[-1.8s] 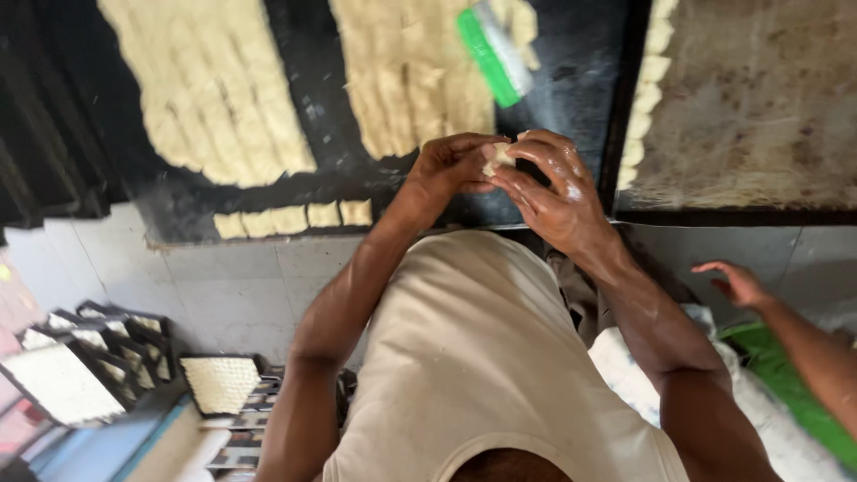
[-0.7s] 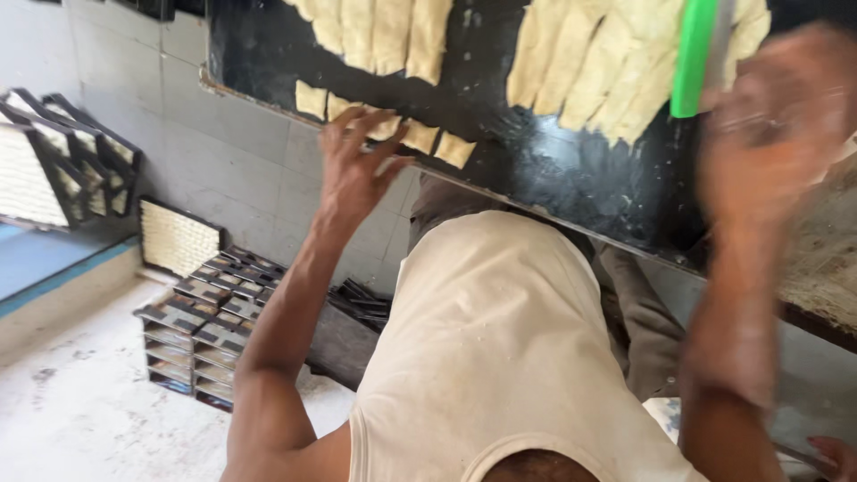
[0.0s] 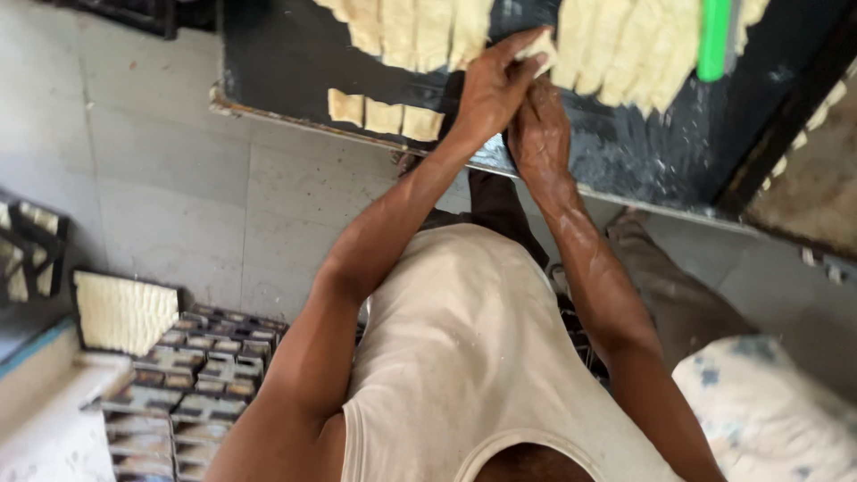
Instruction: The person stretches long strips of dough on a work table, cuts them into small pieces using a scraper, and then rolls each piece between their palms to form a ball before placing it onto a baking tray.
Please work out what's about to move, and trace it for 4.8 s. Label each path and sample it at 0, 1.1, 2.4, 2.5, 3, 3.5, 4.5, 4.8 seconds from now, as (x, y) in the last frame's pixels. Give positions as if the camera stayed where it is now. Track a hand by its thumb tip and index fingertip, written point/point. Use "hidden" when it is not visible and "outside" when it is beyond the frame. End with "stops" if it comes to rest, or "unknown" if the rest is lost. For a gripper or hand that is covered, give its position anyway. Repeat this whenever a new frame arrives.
small dough piece: (538, 51) (568, 151) hidden hidden hidden hidden hidden hidden
small dough piece: hidden (478, 81) (478, 81) (478, 81) (534, 132) hidden hidden hidden
small dough piece: (422, 123) (422, 123) (422, 123) (422, 123) (431, 114) (507, 148) (713, 142) hidden
left hand: (541, 68)/(536, 33) (593, 168)/(613, 143) (419, 130)/(415, 92) (416, 119)/(412, 89) (423, 128)/(427, 106) (519, 159)/(538, 137) (747, 149)/(804, 123) (640, 70)/(653, 60)
right hand: (509, 110)/(510, 93) (609, 158)/(616, 138) outside (633, 59)/(615, 31) (522, 140)/(512, 130) (530, 179)/(529, 155) (814, 128)/(828, 118) outside

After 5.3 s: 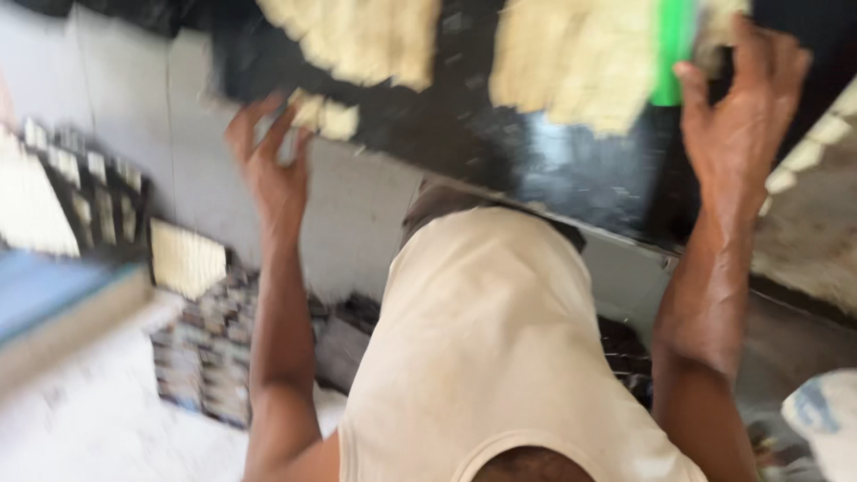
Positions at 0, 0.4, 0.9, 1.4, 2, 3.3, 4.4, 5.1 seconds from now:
small dough piece: (339, 120) (325, 91) (418, 125) (498, 153) (489, 153) hidden hidden hidden
small dough piece: (307, 108) (307, 108) (307, 108) (307, 108) (307, 108) (307, 108) (430, 113) (477, 167)
left hand: (309, 136)/(294, 110) (318, 92)/(316, 75) (414, 135)/(412, 112) (489, 165)/(504, 138) (479, 171)/(500, 153) (446, 71)/(458, 39) (426, 125)/(441, 104) (476, 169)/(503, 149)
right hand: (682, 67)/(729, 29) (726, 90)/(741, 70) (604, 142)/(609, 120) (591, 181)/(585, 169) (489, 182)/(477, 161) unknown

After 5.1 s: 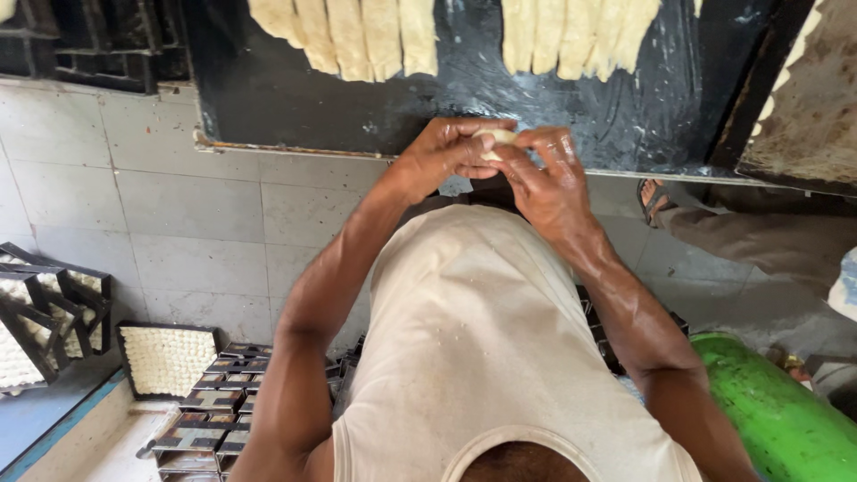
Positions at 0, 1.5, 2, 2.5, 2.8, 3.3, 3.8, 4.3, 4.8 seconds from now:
long dough strip: (418, 37) (418, 37) (418, 37) (503, 88) (580, 135) (512, 134) (520, 149) (522, 157) (484, 149)
left hand: (493, 146)/(511, 118) (357, 113)/(364, 96) (224, 145)/(226, 124) (393, 37)/outside (397, 126)/(423, 76) (393, 155)/(373, 131) (371, 146)/(362, 130) (357, 160)/(350, 149) (271, 149)/(266, 122)
right hand: (507, 160)/(506, 138) outside unknown

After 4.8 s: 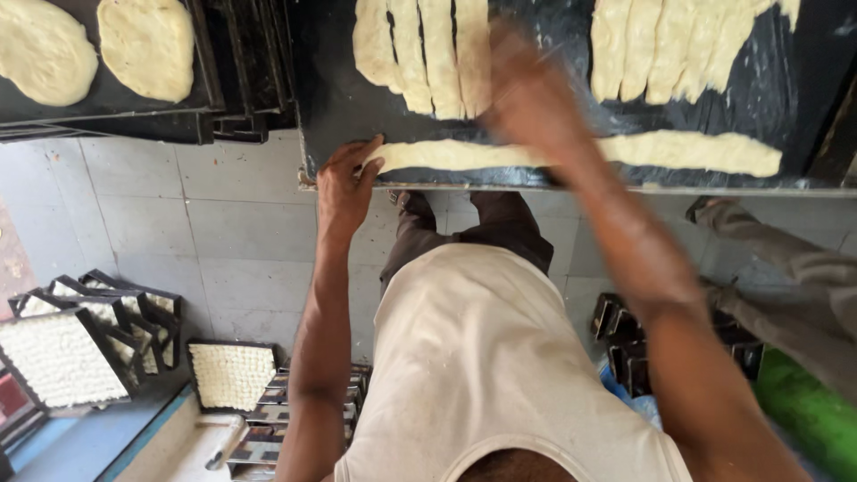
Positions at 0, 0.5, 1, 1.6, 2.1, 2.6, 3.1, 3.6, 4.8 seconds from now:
green-handled dough scraper: hidden hidden (357, 79) (486, 92) (579, 73) (689, 60) (800, 43) outside outside
long dough strip: (589, 153) (547, 135) (525, 151) (710, 121) (710, 121) (710, 121) hidden hidden hidden
small dough piece: hidden hidden hidden (327, 155) (354, 144) (477, 117) (566, 100) (548, 98) (611, 130)
left hand: (384, 161)/(380, 137) (359, 142)/(352, 128) (352, 152)/(345, 136) (339, 165)/(321, 147) (370, 151)/(357, 135) (482, 127)/(486, 100) (575, 106)/(572, 73) (566, 108)/(564, 64) (613, 133)/(627, 109)

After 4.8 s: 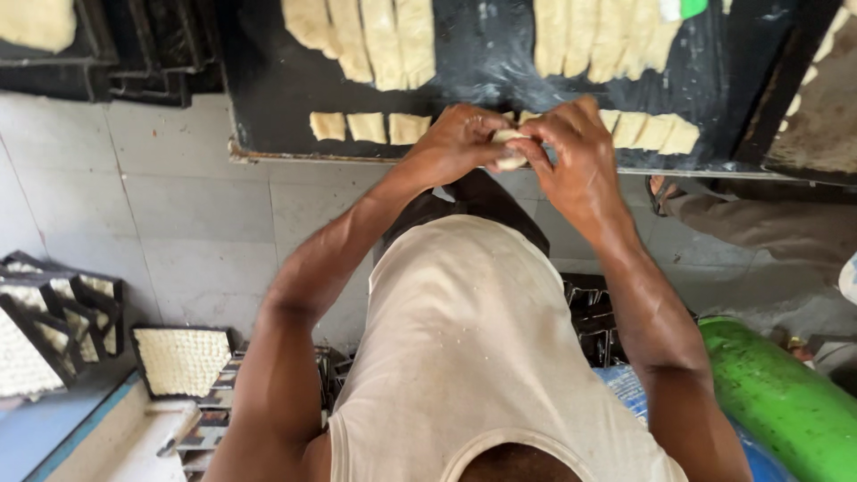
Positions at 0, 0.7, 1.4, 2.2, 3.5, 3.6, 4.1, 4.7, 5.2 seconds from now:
small dough piece: (509, 147) (622, 108) hidden hidden hidden hidden hidden hidden hidden
small dough piece: (679, 137) (679, 137) (679, 137) hidden (545, 105) (566, 104) (646, 110) outside outside
small dough piece: hidden hidden (599, 130) (599, 130) (599, 130) (599, 130) (599, 130) (599, 130) (579, 113)
left hand: (510, 150)/(525, 127) (616, 120)/(633, 102) (653, 106)/(669, 85) outside (552, 123)/(560, 94) (565, 117)/(574, 86) (652, 110)/(655, 94) (702, 49)/(726, 29) (609, 135)/(631, 115)
right hand: (517, 151)/(525, 129) (626, 144)/(629, 122) unknown

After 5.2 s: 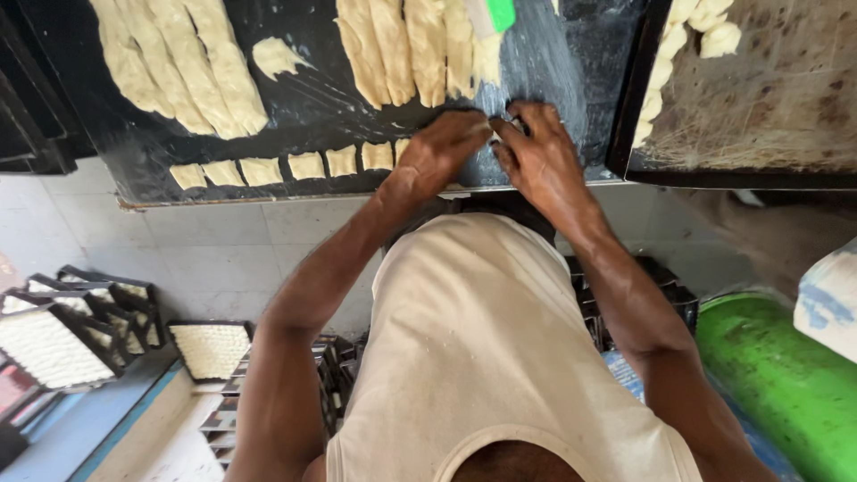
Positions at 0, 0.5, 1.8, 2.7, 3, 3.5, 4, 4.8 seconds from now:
small dough piece: (448, 130) (409, 117) (328, 126) (558, 76) (719, 60) (717, 36) stops
small dough piece: hidden hidden hidden hidden (473, 54) (473, 54) (375, 111) (236, 35)
left hand: (468, 155)/(486, 132) (401, 128)/(409, 108) (318, 148)/(301, 105) (515, 106)/(544, 41) (416, 37)/(432, 11) (377, 75)/(382, 60) (415, 130)/(436, 115) (335, 16)/outside
right hand: (506, 150)/(499, 141) outside (332, 138)/(318, 122) (570, 70)/(578, 51) (744, 31)/(753, 23) (758, 22)/(792, 2) (525, 89)/(538, 90) (398, 101)/(367, 83)

